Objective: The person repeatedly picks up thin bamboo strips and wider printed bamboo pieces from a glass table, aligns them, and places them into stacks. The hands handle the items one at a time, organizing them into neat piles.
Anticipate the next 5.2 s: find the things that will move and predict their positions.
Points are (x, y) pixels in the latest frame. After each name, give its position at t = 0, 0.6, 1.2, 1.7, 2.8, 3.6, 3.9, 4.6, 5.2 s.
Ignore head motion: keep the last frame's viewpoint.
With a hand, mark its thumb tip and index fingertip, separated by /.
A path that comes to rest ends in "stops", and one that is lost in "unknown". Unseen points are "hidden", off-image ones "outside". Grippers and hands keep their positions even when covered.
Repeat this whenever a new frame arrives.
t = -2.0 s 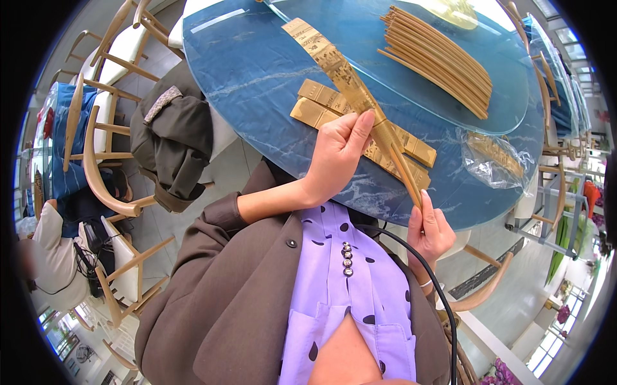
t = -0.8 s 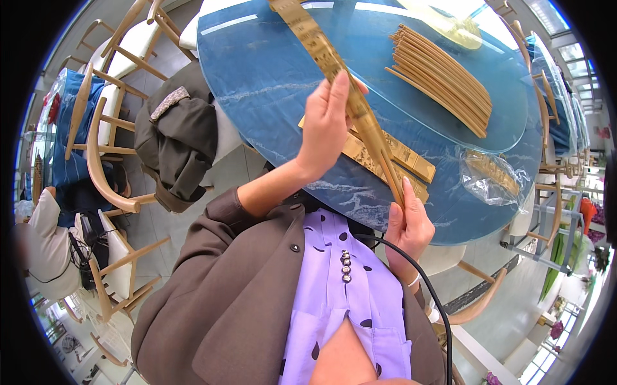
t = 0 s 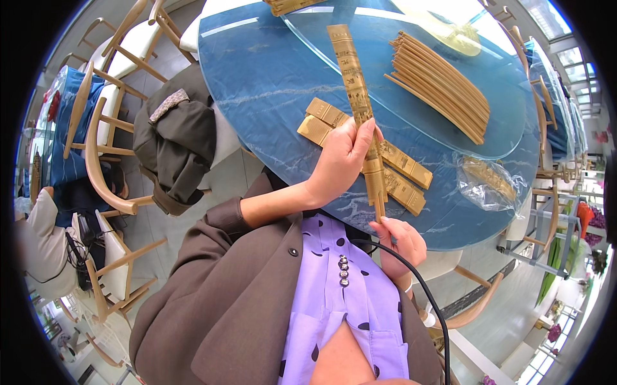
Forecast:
gold printed chopstick sleeve: (360, 104) (369, 120) (381, 124) (387, 118) outside outside outside hidden hidden
pair of bamboo chopsticks: (372, 168) (369, 145) hidden hidden hidden hidden hidden hidden hidden
left hand: (371, 121)/(375, 142) (376, 128)/(375, 149) (385, 136)/(378, 156) (382, 139)/(375, 159) (307, 0)/outside outside outside (339, 98)/(339, 69) (336, 123)/(345, 102)
right hand: (370, 222)/(383, 220) (364, 216)/(371, 206) (358, 213)/(366, 208) (355, 206)/(359, 196) (366, 182)/(375, 172) (402, 171)/(408, 165) (439, 126)/(444, 118) (434, 112)/(444, 101) (433, 112)/(439, 110)

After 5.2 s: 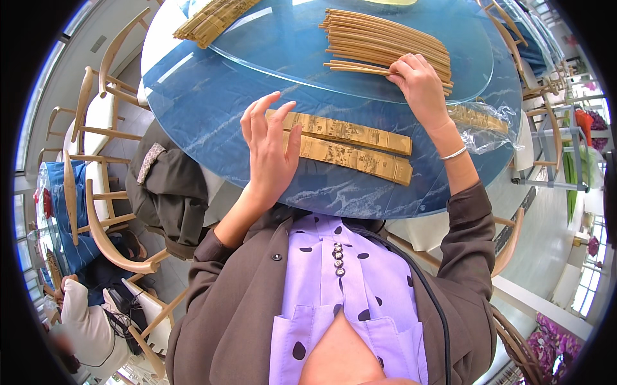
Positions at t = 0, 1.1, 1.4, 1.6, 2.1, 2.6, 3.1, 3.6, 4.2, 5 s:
gold printed chopstick sleeve: (340, 130) (340, 130) (330, 129) (333, 129) (343, 133) (338, 134) (339, 132) (330, 131) (310, 122) (312, 123)
pair of bamboo chopsticks: (386, 71) (487, 149) (463, 128) (437, 131) (436, 138) (431, 139) (422, 141) (416, 135) (442, 163) (423, 164)
left hand: (295, 127)/(293, 105) (386, 153)/(385, 131) (384, 149)/(383, 130) (386, 149)/(388, 131) (391, 167)/(402, 140) (391, 169)/(394, 146) (387, 171)/(385, 149) (391, 166)/(383, 146) (374, 148)/(367, 124) (376, 151)/(369, 127)
right hand: (390, 76)/(395, 72) (503, 159)/(465, 150) (452, 145)/(444, 149) (422, 145)/(421, 147) (410, 158)/(406, 152) (405, 159)/(407, 157) (396, 162)/(395, 155) (394, 154)/(394, 151) (437, 166)/(441, 171) (430, 169)/(434, 175)

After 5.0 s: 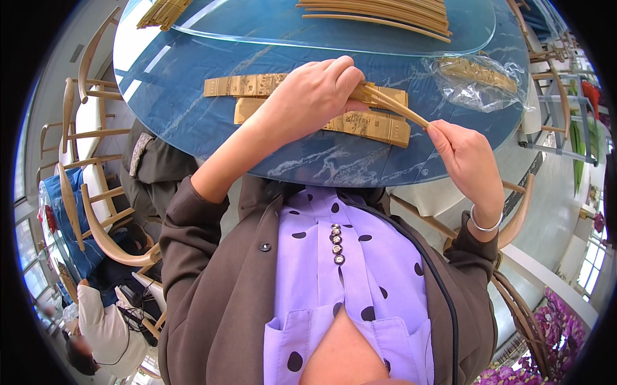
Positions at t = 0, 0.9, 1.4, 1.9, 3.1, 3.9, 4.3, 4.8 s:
gold printed chopstick sleeve: (280, 85) (282, 85) (309, 64) (280, 60) (220, 13) (267, 35) (256, 37) (252, 41)
pair of bamboo chopsticks: (422, 122) (413, 121) (398, 120) (359, 129) (318, 83) (356, 111) (344, 116) (339, 107)
left hand: (364, 110)/(353, 82) (360, 113)/(351, 87) (355, 85)/(322, 46) (302, 79)/(318, 97) (227, 24)/(259, 22) (284, 51)/(306, 54) (257, 47)/(289, 43) (274, 59)/(292, 75)
right hand: (430, 129)/(436, 136) (418, 117)/(411, 139) (407, 113)/(391, 135) (375, 132)/(357, 150) (373, 145)/(362, 157) (400, 168)/(388, 184) (391, 169)/(375, 185) (389, 165)/(376, 155)

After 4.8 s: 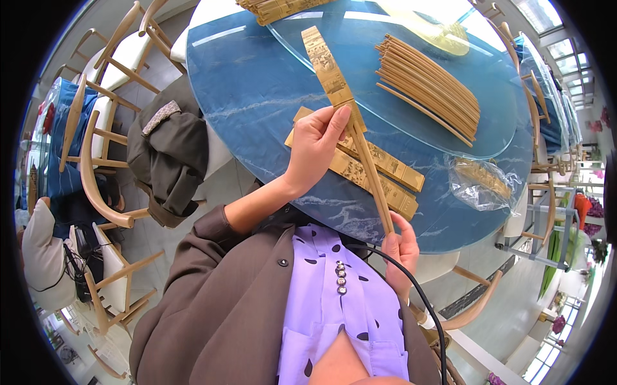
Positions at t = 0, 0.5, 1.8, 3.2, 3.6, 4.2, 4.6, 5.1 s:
gold printed chopstick sleeve: (334, 82) (328, 84) (319, 74) (316, 73) (333, 86) (349, 103) (354, 111) (359, 109)
pair of bamboo chopsticks: (370, 168) (367, 166) (362, 163) (355, 153) (355, 159) (352, 167) (355, 161) hidden
left hand: (349, 109)/(352, 127) (341, 106)/(347, 130) (331, 90)/(352, 114) (333, 95)/(345, 120) (349, 116)/(356, 137) (355, 125)/(360, 145) (360, 134)/(364, 155) (363, 133)/(367, 154)
right hand: (392, 228)/(383, 218) (389, 229)/(387, 208) (381, 230)/(375, 210) (365, 220)/(379, 210) (354, 210)/(368, 198) (343, 222)/(349, 211) (345, 206)/(354, 197) (346, 193)/(358, 174)

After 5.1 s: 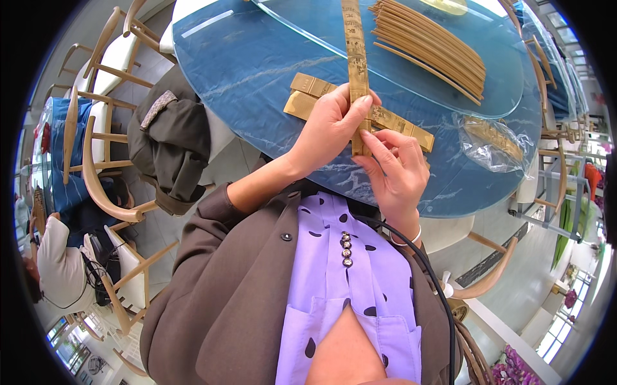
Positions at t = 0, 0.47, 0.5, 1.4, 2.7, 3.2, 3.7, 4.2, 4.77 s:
gold printed chopstick sleeve: (358, 69) (359, 65) (360, 66) (372, 69) (340, 40) outside outside outside hidden
left hand: (365, 93)/(372, 116) (368, 75)/(373, 98) (369, 75)/(372, 98) (376, 87)/(374, 109) (347, 84)/(352, 92) outside outside outside (355, 131)/(355, 124)
right hand: (354, 158)/(364, 136) (358, 152)/(365, 138) (358, 153)/(365, 138) (354, 150)/(364, 145) (346, 137)/(353, 124) (396, 157)/(399, 151) (405, 154)/(408, 149) (426, 87)/(429, 77) (420, 70)/(425, 63)

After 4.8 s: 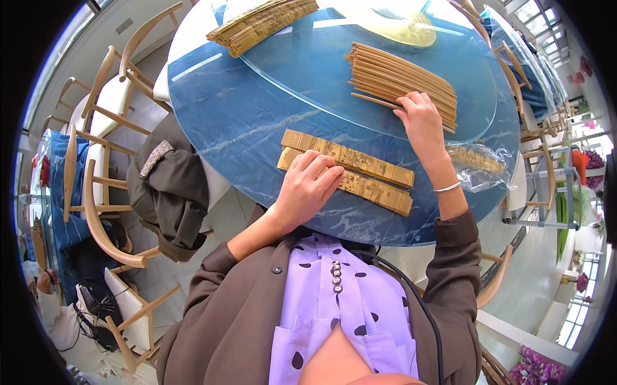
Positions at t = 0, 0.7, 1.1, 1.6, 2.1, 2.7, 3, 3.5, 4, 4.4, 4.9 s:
gold printed chopstick sleeve: (349, 158) (349, 158) (349, 158) (342, 155) (342, 156) (345, 155) (345, 159) (340, 153) stops
pair of bamboo chopsticks: (401, 107) (399, 115) (417, 94) (486, 193) (442, 178) (438, 178) (433, 175) (428, 176) (428, 178) (426, 178) (423, 175)
left hand: (341, 178)/(341, 172) (337, 178)/(337, 174) (339, 175)/(338, 171) (385, 178)/(389, 160) (388, 179)/(394, 162) (399, 193)/(402, 166) (397, 206)/(394, 175) (391, 201)/(392, 172) (389, 194)/(387, 170) (388, 200)/(382, 176) (386, 200)/(383, 176)
right hand: (396, 110)/(400, 103) (402, 116)/(404, 112) (419, 102)/(424, 102) (508, 202)/(473, 189) (426, 177)/(423, 176) (414, 183)/(407, 179) (411, 188)/(404, 186) (403, 187)/(403, 185) (399, 186)/(397, 181) (398, 189)/(399, 188) (397, 186)/(396, 187)

